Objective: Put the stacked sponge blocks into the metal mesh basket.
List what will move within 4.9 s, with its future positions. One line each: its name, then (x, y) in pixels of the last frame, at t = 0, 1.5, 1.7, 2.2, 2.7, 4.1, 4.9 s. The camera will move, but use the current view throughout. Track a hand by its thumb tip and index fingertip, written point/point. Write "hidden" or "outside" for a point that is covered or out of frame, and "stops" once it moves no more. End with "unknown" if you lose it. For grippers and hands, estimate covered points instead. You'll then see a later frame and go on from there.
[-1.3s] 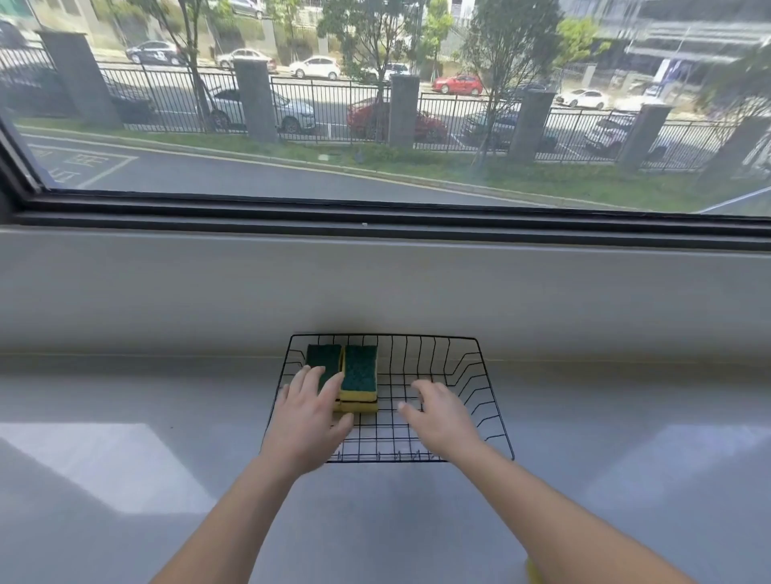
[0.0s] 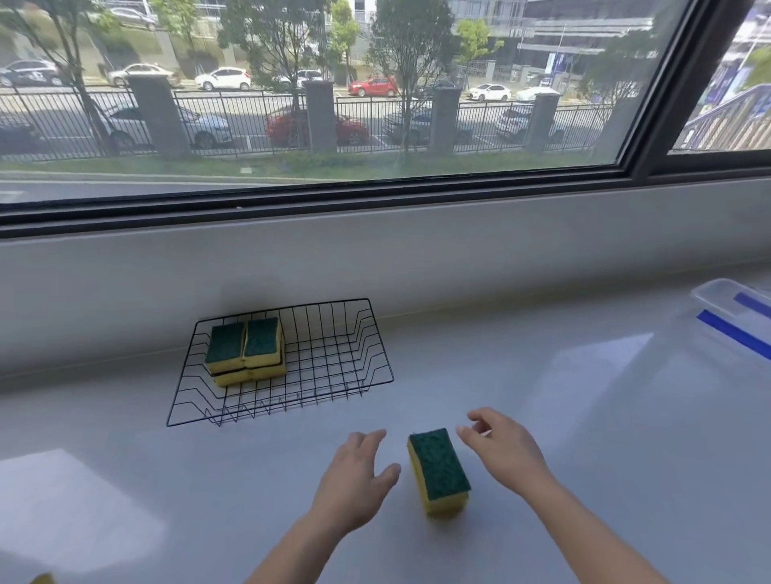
stack of green and yellow sponges: (438, 472) (372, 464) (346, 458) (307, 402) (303, 339) (298, 339) (296, 337)
left hand: (396, 459)/(382, 425) (363, 462)/(352, 442) (337, 456)/(327, 436) (297, 402)/(291, 383) (295, 336)/(284, 330) (263, 355)/(257, 333) (253, 354)/(250, 330)
right hand: (461, 422)/(468, 414) (373, 451)/(381, 444) (347, 446)/(357, 438) (309, 394)/(319, 388) (301, 338)/(319, 332) (298, 329)/(317, 333) (306, 326)/(325, 328)

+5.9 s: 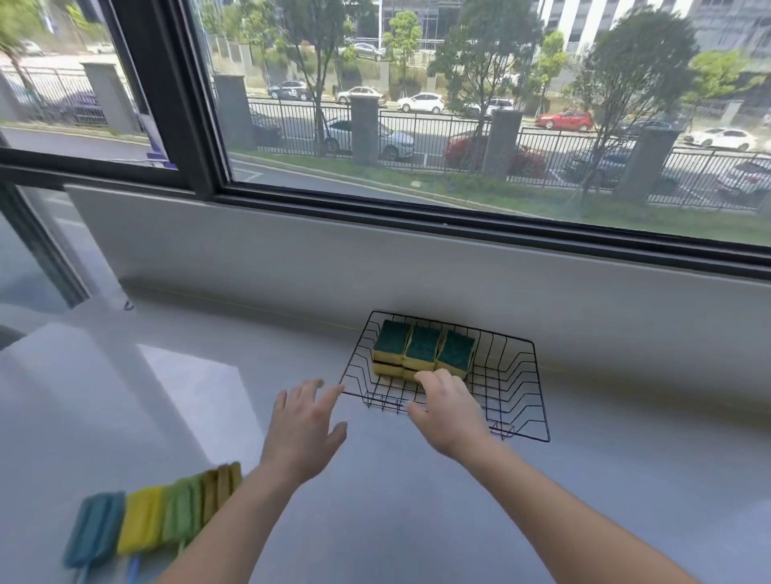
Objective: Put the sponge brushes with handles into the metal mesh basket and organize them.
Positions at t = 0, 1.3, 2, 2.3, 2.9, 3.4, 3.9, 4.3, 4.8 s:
green sponge brush with green handle: (183, 511) (185, 517) (271, 431) (332, 391) (403, 360) (449, 381) (452, 408) (451, 400) (447, 393)
brown sponge brush with orange handle: (222, 488) (213, 505) (313, 416) (399, 391) (469, 371) (512, 366) (520, 373) (509, 372) (507, 357)
left hand: (343, 417)/(340, 381) (183, 582)/(176, 580) (256, 489)/(259, 475) (303, 442)/(309, 428) (363, 391)/(373, 383) (392, 371)/(404, 374) (399, 387)/(414, 390) (401, 378)/(418, 380) (451, 397)/(446, 391)
right hand: (407, 396)/(417, 373) (211, 562)/(227, 563) (318, 467)/(323, 477) (397, 439)/(399, 451) (459, 414)/(459, 426) (494, 403)/(493, 417) (500, 407)/(498, 418) (487, 402)/(482, 414) (471, 380)/(463, 386)

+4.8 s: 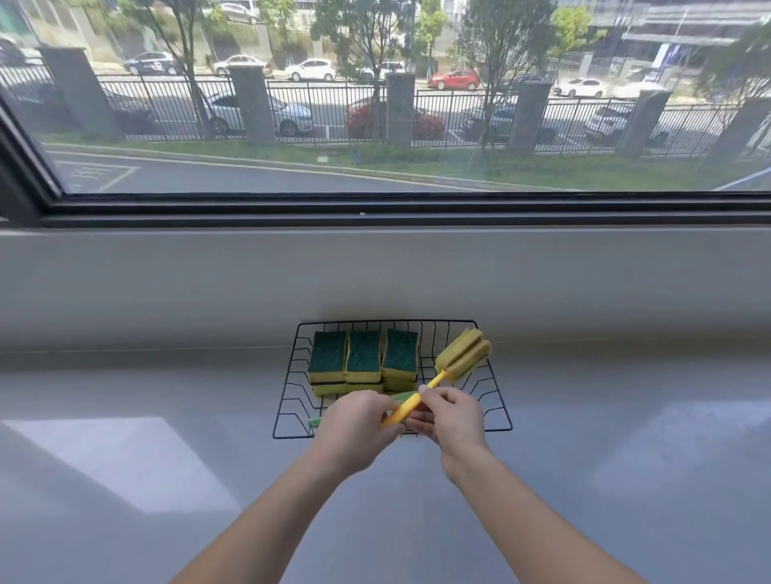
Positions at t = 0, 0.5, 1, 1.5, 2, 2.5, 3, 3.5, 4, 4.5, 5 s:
brown sponge brush with orange handle: (458, 359) (426, 383) (425, 406) (422, 411) stops
yellow sponge brush with blue handle: outside outside outside outside outside outside outside outside outside outside (140, 582)
left hand: (407, 419)/(400, 412) (351, 398)/(353, 389) (346, 403)/(357, 398) (348, 398)/(355, 389) (349, 401)/(351, 386) (329, 430)/(331, 410) (244, 504)/(238, 468) outside outside outside outside
right hand: (424, 391)/(416, 400) (445, 392)/(450, 372) (447, 411)/(449, 401) (447, 402)/(450, 393) (440, 401)/(441, 384) (413, 422)/(415, 405) (341, 469)/(345, 436) (211, 560)/(216, 514) outside outside outside

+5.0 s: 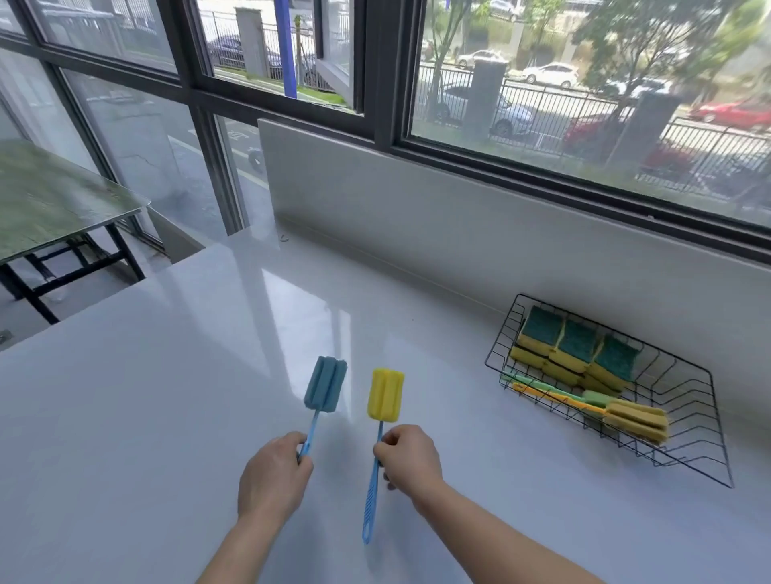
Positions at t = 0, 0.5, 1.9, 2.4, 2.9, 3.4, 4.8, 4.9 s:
teal sponge brush with blue handle: (324, 389) (417, 377) (607, 386) (623, 380) stops
yellow sponge brush with blue handle: (384, 400) (487, 389) (750, 421) (711, 393) (640, 394) (617, 412) (611, 417) (611, 417)
left hand: (297, 453)/(309, 446) (381, 427)/(389, 414) (553, 366)/(568, 368) (643, 405)/(635, 394) (567, 370)/(577, 370) (550, 371)/(561, 373) (551, 355)/(555, 318) (554, 357)/(560, 321)
right hand: (382, 451)/(379, 457) (480, 438)/(473, 443) (703, 446)/(699, 447) (654, 401)/(645, 401) (664, 428)/(669, 418) (672, 435)/(669, 410) (611, 348)/(625, 353) (611, 347)/(626, 349)

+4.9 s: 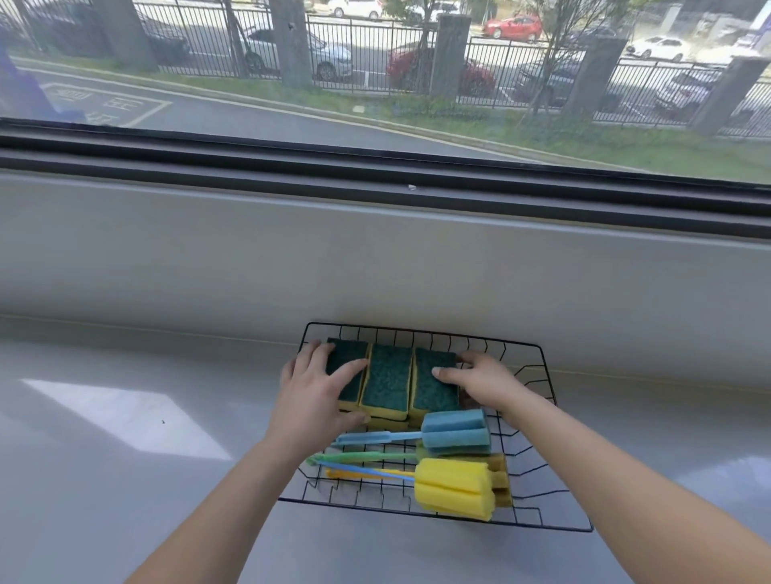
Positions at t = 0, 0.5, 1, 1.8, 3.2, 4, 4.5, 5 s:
left hand: (367, 414)/(364, 356) (378, 417)/(372, 352) (383, 424)/(370, 359) (395, 424)/(371, 357) (337, 411)/(332, 354) (341, 412)/(333, 346) (346, 432)/(348, 416) (424, 496)/(431, 468)
right hand: (433, 368)/(455, 351) (426, 370)/(454, 352) (424, 378)/(443, 361) (422, 376)/(438, 369) (423, 386)/(453, 361) (423, 369)/(451, 359) (488, 398)/(490, 391) (516, 482)/(513, 489)

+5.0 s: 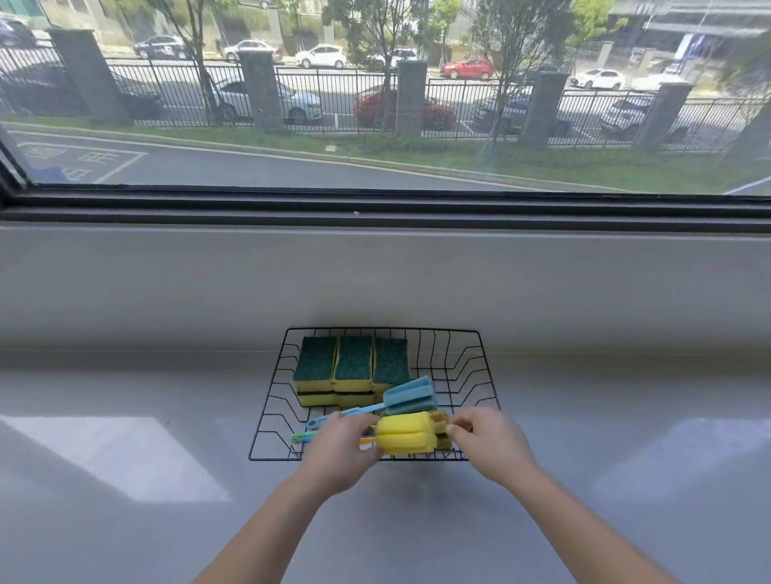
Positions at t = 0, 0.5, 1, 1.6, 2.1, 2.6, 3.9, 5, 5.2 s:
brown sponge brush with orange handle: (441, 431) (416, 443) (408, 447) (404, 438) (396, 445) stops
yellow sponge brush with blue handle: (402, 434) (401, 422) (395, 422) (370, 396) (383, 414) (390, 418) (390, 413) stops
left hand: (383, 445)/(388, 426) (385, 439)/(386, 419) (379, 440)/(382, 418) (355, 422)/(355, 395) (360, 431)/(366, 406) (356, 413)/(370, 397) (364, 415)/(371, 413) (274, 396)/(273, 377) (273, 397)/(274, 377)
right hand: (451, 426)/(451, 434) (431, 446)/(438, 441) (430, 445)/(429, 443) (426, 443)/(434, 427) (413, 445)/(417, 431) (422, 453)/(420, 434) (416, 405)/(416, 390) (407, 374)/(412, 385) (411, 374)/(417, 382)

